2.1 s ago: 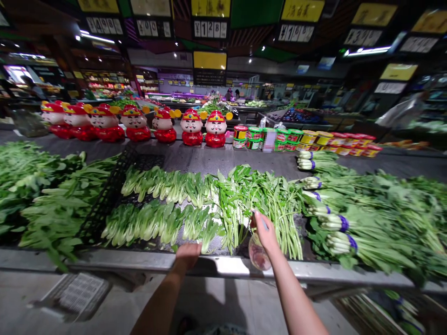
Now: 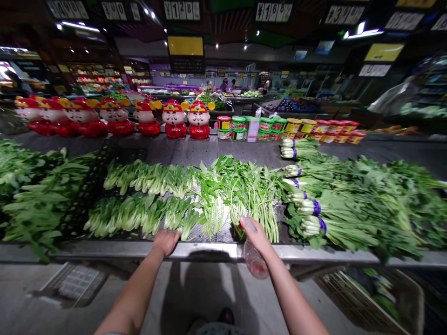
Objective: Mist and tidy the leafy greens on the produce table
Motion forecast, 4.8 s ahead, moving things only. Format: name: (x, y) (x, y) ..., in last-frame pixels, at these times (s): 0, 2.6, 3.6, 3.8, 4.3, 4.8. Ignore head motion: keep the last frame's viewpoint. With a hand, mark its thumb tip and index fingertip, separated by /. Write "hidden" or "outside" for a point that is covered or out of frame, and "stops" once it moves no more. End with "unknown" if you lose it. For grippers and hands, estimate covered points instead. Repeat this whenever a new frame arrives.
clear pink spray bottle: (254, 255) hidden (232, 277) (230, 273) (221, 251) (224, 245)
left hand: (180, 232)/(175, 239) (175, 235)/(174, 240) (201, 234)/(197, 232) stops

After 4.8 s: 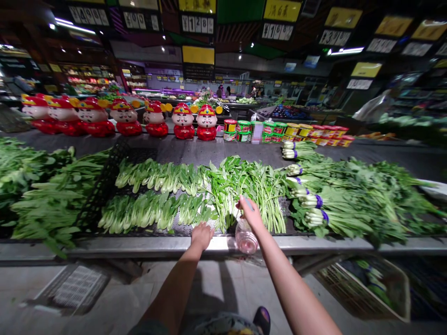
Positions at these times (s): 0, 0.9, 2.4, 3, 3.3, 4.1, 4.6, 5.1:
clear pink spray bottle: (246, 232) (239, 224) (246, 225) (245, 225) (248, 226) (264, 218) (271, 217) (277, 217)
left hand: (214, 229)/(210, 229) (214, 229)/(211, 230) (214, 229)/(210, 231) (214, 229)/(210, 232) (214, 229)/(210, 232) (213, 228)/(210, 229) (236, 228)/(233, 226) (238, 229)/(234, 229)
right hand: (241, 196)/(238, 206) (233, 186)/(228, 198) (240, 193)/(237, 197) (242, 190)/(240, 200) (241, 190)/(240, 199) (260, 184)/(255, 193) (266, 188)/(261, 191) (275, 188)/(271, 197)

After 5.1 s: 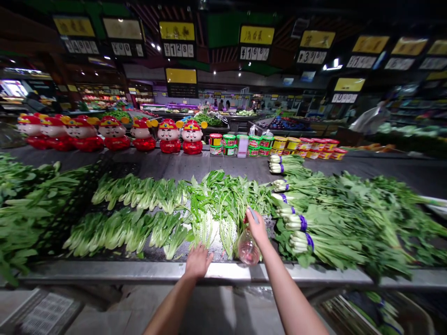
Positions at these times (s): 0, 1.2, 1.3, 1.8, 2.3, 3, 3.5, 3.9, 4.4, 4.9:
clear pink spray bottle: (249, 243) (258, 250) (258, 250) (258, 250) (258, 250) (270, 248) (270, 247) (271, 246) (290, 252) (298, 256)
left hand: (212, 253)/(210, 252) (228, 249)/(222, 252) (228, 249)/(222, 251) (228, 249)/(222, 254) stops
right hand: (247, 209)/(245, 219) (251, 227)/(251, 218) (251, 225)/(250, 221) (254, 223)/(252, 224) (254, 223)/(252, 224) (267, 221)/(265, 219) (267, 223)/(266, 220) (269, 222)/(268, 222) (281, 220)/(279, 222) (285, 224)/(281, 222)

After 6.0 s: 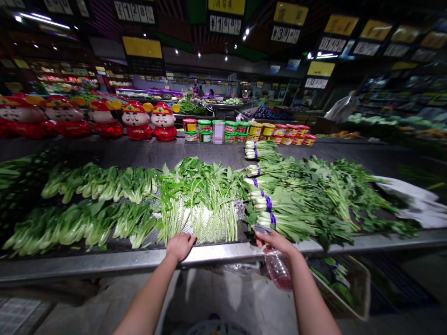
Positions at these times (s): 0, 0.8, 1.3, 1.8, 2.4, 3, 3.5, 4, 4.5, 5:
clear pink spray bottle: (276, 262) (254, 231) (257, 207) (252, 191) (239, 184) (226, 178) (225, 182) (211, 190) (198, 191) (187, 213)
left hand: (196, 234)/(190, 242) (195, 234)/(190, 242) (195, 234)/(190, 242) (196, 234)/(191, 243) (195, 233)/(190, 242) (195, 233)/(190, 242) (195, 233)/(191, 239) (161, 240)/(161, 241) (155, 244)/(155, 242) (155, 245)/(155, 244)
right hand: (255, 232)/(257, 241) (244, 199)/(242, 198) (243, 182)/(244, 187) (237, 168)/(241, 175) unknown

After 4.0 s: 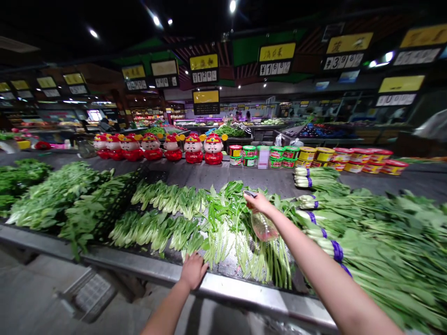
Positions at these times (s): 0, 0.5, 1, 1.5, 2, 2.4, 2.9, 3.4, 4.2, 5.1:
clear pink spray bottle: (262, 221) (248, 220) (238, 240) (232, 256) (235, 261) (236, 274) (235, 287) (237, 300) (245, 308) (250, 303)
left hand: (208, 262)/(206, 263) (203, 265)/(201, 262) (203, 266)/(200, 264) (203, 266)/(201, 268) (203, 266)/(200, 268) (203, 266)/(200, 268) (204, 266)/(200, 268) (204, 266)/(200, 268) (203, 266)/(200, 268) (215, 270)/(215, 262)
right hand: (242, 194)/(246, 203) (232, 193)/(235, 198) (226, 209)/(227, 213) (220, 221)/(221, 223) (223, 225)/(225, 228) (223, 235)/(224, 239) (221, 245)/(224, 253) (219, 256)/(222, 264) (221, 266)/(227, 274) (234, 251)/(238, 267)

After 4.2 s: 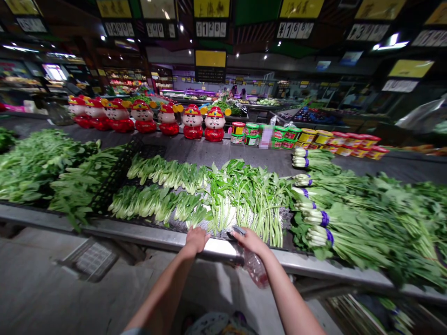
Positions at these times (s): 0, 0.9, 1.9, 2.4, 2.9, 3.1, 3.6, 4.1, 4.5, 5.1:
clear pink spray bottle: (253, 262) (258, 259) (265, 243) (268, 239) (278, 228) (275, 231) (290, 225) (297, 230) (304, 230) (309, 233)
left hand: (210, 233)/(206, 235) (221, 236)/(220, 229) stops
right hand: (231, 232)/(236, 238) (244, 220)/(246, 233) (258, 209)/(253, 212) (263, 207)/(259, 213) (274, 198)/(269, 202) (275, 200)/(269, 207) (286, 194)/(282, 199) (291, 199)/(289, 209) (300, 197)/(297, 207) (305, 200)/(300, 208)

